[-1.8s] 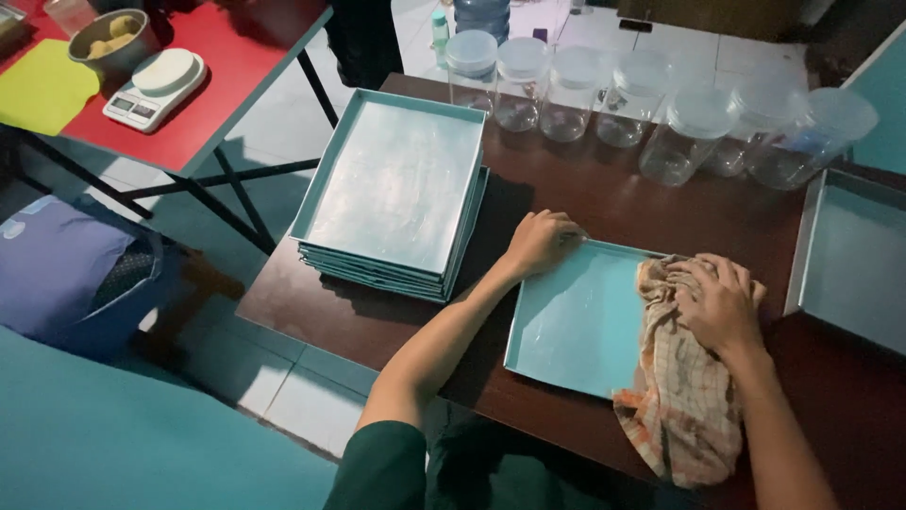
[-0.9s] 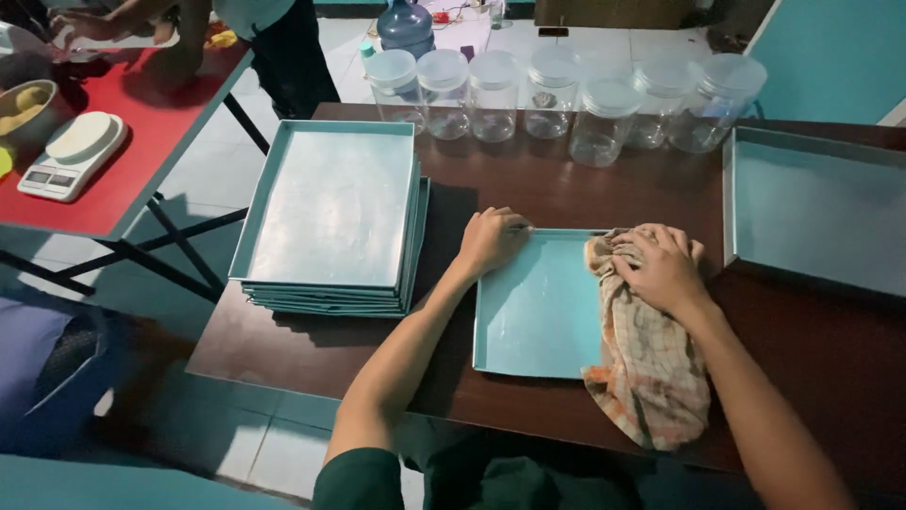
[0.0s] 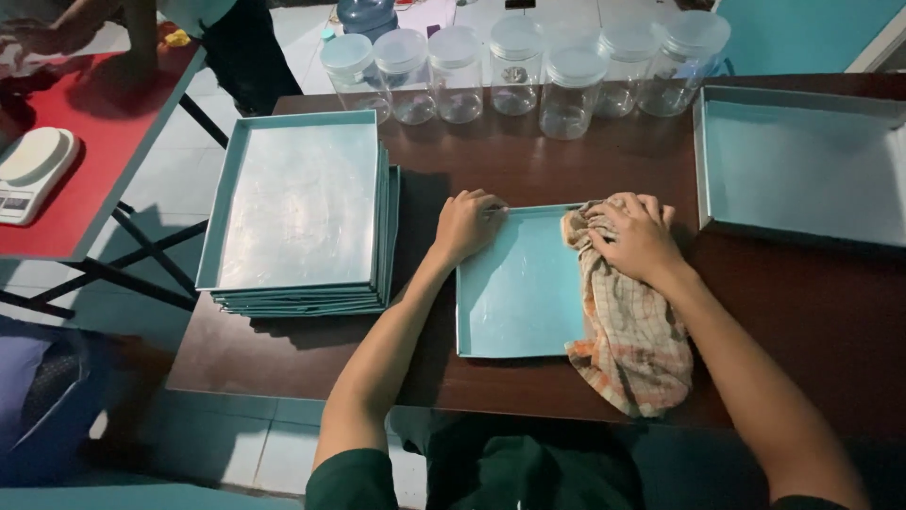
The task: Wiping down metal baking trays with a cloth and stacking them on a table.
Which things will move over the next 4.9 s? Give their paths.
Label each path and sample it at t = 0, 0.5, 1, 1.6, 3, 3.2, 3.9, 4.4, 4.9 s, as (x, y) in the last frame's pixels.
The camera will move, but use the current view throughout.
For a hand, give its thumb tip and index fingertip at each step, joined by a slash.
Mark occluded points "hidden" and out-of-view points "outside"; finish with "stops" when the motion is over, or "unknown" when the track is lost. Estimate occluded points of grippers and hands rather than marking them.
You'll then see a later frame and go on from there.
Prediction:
beige and orange checked cloth: (628, 312) (630, 313) (618, 353) (617, 333) (618, 350) stops
right hand: (591, 235)/(596, 214) (591, 237)/(596, 215) (549, 298)/(531, 285) (573, 256)/(568, 232) (572, 282)/(553, 266) (566, 276)/(551, 258) (560, 295)/(542, 288) (552, 287)/(536, 277) (563, 274)/(551, 268)

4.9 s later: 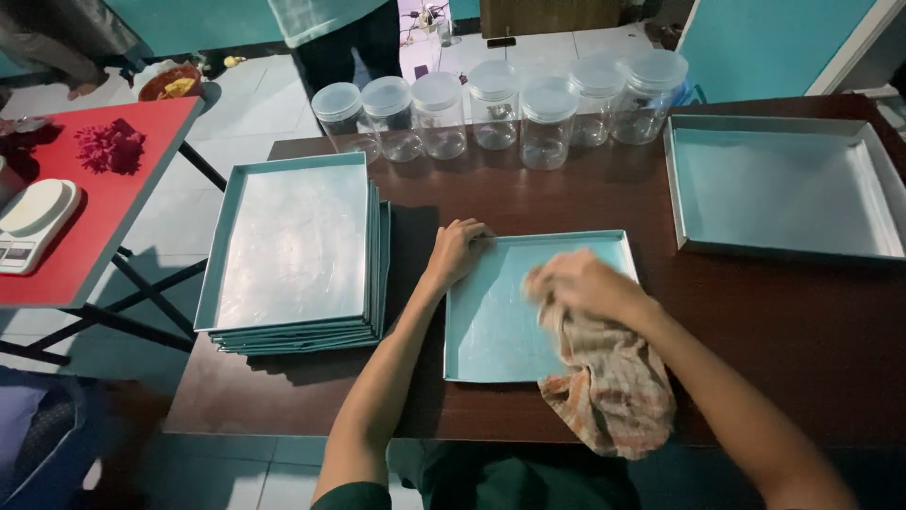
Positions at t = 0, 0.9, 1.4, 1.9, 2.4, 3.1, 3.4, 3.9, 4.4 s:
beige and orange checked cloth: (606, 368) (604, 373) (607, 374) (606, 378) (602, 374) (602, 367) (601, 376) (595, 373) (581, 363)
right hand: (551, 296)/(539, 291) (551, 321)/(536, 316) (554, 314)/(543, 310) (542, 329)/(529, 329) (544, 314)/(530, 313) (547, 300)/(537, 299) (536, 309)/(524, 296) (508, 317)/(505, 296) (488, 296)/(483, 290)

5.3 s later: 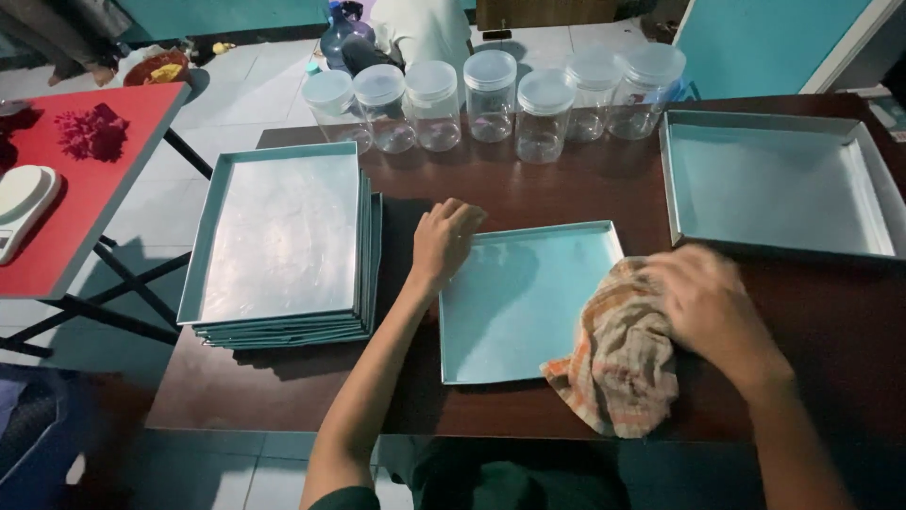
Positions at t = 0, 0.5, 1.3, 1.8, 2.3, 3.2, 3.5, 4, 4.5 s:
shallow metal baking tray: (535, 302) (545, 304) (541, 290) (535, 257) (540, 239) (505, 293) stops
beige and orange checked cloth: (619, 351) (680, 343) (766, 332) (766, 332) (766, 332) (740, 316) (601, 308) (594, 289) (597, 274)
left hand: (476, 219)/(482, 213) (465, 373)/(458, 349) (455, 375)/(455, 367) (385, 256)/(377, 225) (547, 116)/(558, 102) (530, 216)/(527, 205) (522, 217)/(522, 209) (504, 204)/(506, 203) (512, 206)/(512, 206)
right hand: (668, 296)/(644, 266) (728, 346)/(728, 326) (663, 349)/(647, 330) (683, 276)/(682, 249) (624, 331)/(636, 312) (690, 341)/(706, 305) (598, 303)/(596, 296) (541, 277)/(559, 282) (548, 276)/(556, 272)

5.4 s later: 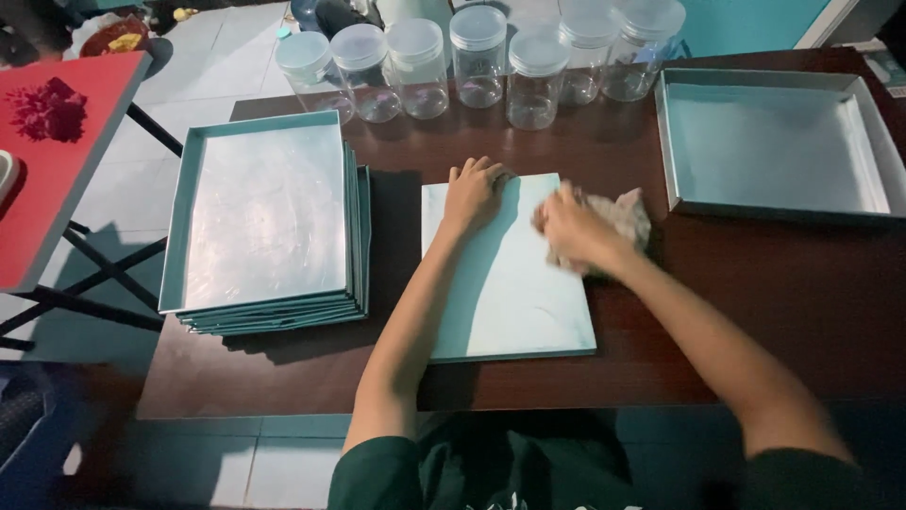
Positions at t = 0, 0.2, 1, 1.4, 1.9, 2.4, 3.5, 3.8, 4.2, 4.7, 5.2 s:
shallow metal baking tray: (504, 265) (503, 265) (498, 263) (505, 263) (501, 265) (512, 269) (510, 250) stops
beige and orange checked cloth: (600, 229) (594, 219) (602, 263) (593, 206) (592, 221) (600, 198) (637, 223) (644, 254) (640, 233) (635, 231) (638, 262)
left hand: (505, 179)/(506, 177) (504, 177)/(504, 177) (497, 173)/(499, 172) (501, 175)/(504, 173) (498, 177)/(500, 175) (524, 176)/(522, 167) (535, 184)/(536, 183) (533, 178)/(529, 178) (525, 177)/(523, 170) (535, 176)/(528, 178) (553, 182)/(551, 179)
right hand: (550, 231)/(548, 225) (547, 224)/(548, 211) (555, 292)/(551, 283) (547, 198)/(548, 191) (551, 239)/(546, 230) (542, 191)/(552, 175) (578, 182)/(590, 199) (587, 250)/(597, 262) (587, 225)/(591, 238) (582, 183)/(587, 200) (640, 265)/(664, 235)

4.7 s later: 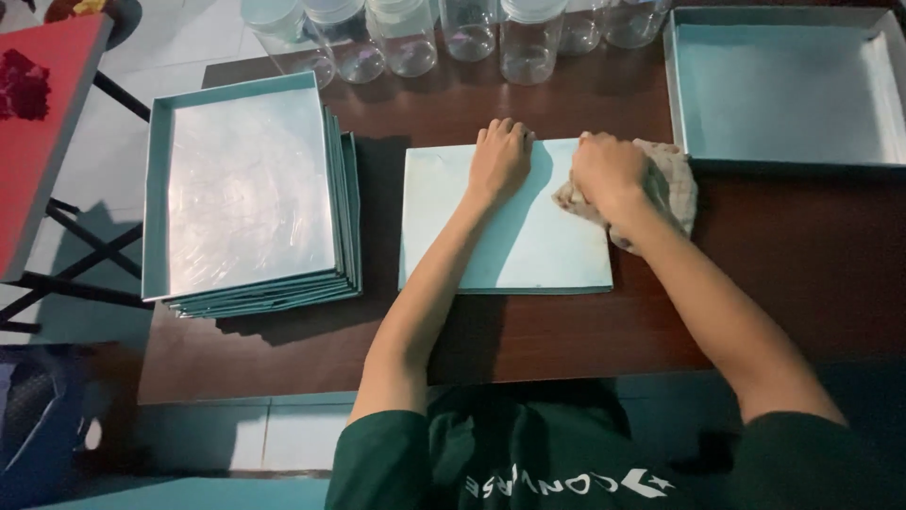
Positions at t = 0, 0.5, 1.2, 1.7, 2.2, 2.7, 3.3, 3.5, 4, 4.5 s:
shallow metal baking tray: (505, 217) (502, 212) (501, 233) (506, 234) (508, 236) (507, 237) (507, 236) (510, 240) stops
beige and orange checked cloth: (640, 193) (645, 228) (616, 191) (629, 196) (634, 207) (637, 222) (629, 233) (632, 180) (636, 216) (633, 246)
left hand: (532, 135)/(525, 137) (552, 141)/(549, 137) (496, 152)/(505, 137) (490, 148)/(499, 136) (502, 147)/(501, 141) (498, 148)/(500, 140) (503, 148)/(502, 146) stops
right hand: (583, 141)/(588, 159) (645, 229)/(672, 195) (532, 153)/(538, 138) (545, 141)/(562, 136) (549, 191)/(569, 183) (555, 224)/(572, 210) (562, 248)/(576, 232) (555, 144)/(574, 129) (559, 219)/(581, 215) (570, 290)/(592, 281)

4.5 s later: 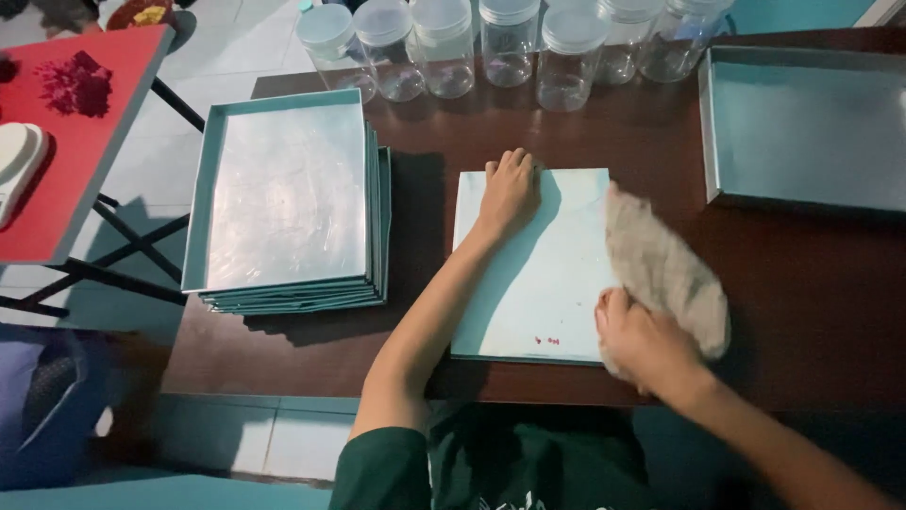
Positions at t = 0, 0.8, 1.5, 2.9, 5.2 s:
shallow metal baking tray: (538, 264) (542, 268) (545, 263) (525, 243) (544, 262)
beige and orange checked cloth: (661, 279) (665, 257) (674, 221) (662, 223) (670, 215)
left hand: (533, 175)/(533, 173) (536, 177)/(542, 172) (568, 172)/(566, 169) (547, 162)/(544, 163) (572, 178)/(565, 179)
right hand: (594, 318)/(617, 311) (598, 271)/(614, 252) (658, 156)/(681, 162) (593, 219)/(598, 221) (611, 223)/(610, 218)

